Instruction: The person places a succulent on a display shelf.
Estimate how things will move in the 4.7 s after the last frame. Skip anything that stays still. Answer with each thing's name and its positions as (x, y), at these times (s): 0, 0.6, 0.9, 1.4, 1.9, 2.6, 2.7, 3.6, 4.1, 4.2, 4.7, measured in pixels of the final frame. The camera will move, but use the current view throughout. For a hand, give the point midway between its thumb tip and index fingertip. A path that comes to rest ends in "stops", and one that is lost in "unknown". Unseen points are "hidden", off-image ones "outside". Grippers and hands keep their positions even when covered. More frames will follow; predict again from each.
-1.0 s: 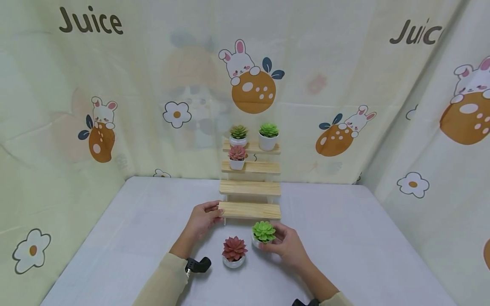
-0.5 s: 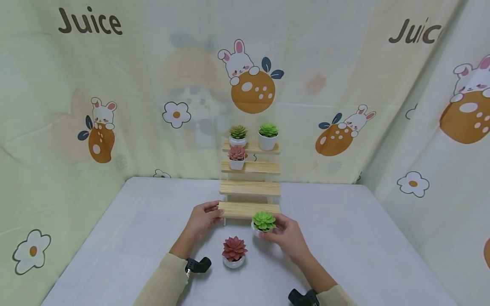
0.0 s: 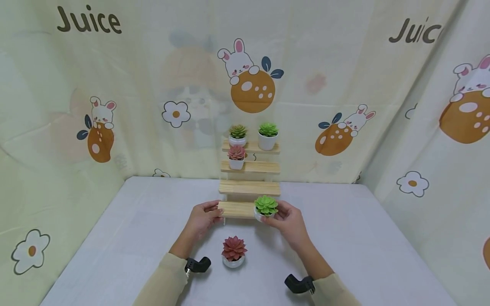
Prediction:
bright green succulent in round white pot: (266, 208) (269, 191) (267, 179) (266, 164) (268, 160) stops
right hand: (272, 208) (274, 189) (274, 179) (272, 165) (274, 161) (273, 159) (273, 159) (268, 195) (249, 233) (247, 239) (242, 249)

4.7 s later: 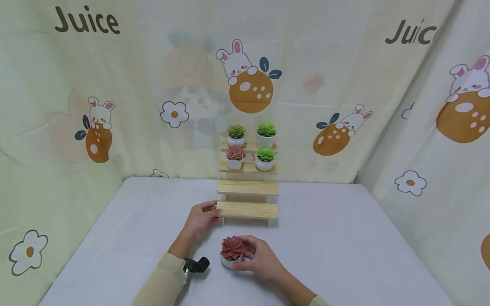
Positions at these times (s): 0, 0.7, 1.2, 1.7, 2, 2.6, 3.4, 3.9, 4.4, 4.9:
dark red succulent in round white pot: (232, 252) (232, 252) (232, 253) (231, 253) (232, 251) (236, 229) (237, 195) (235, 183) stops
right hand: (240, 249) (240, 251) (240, 251) (240, 251) (240, 250) (243, 227) (244, 195) (243, 185) (242, 181) (242, 181)

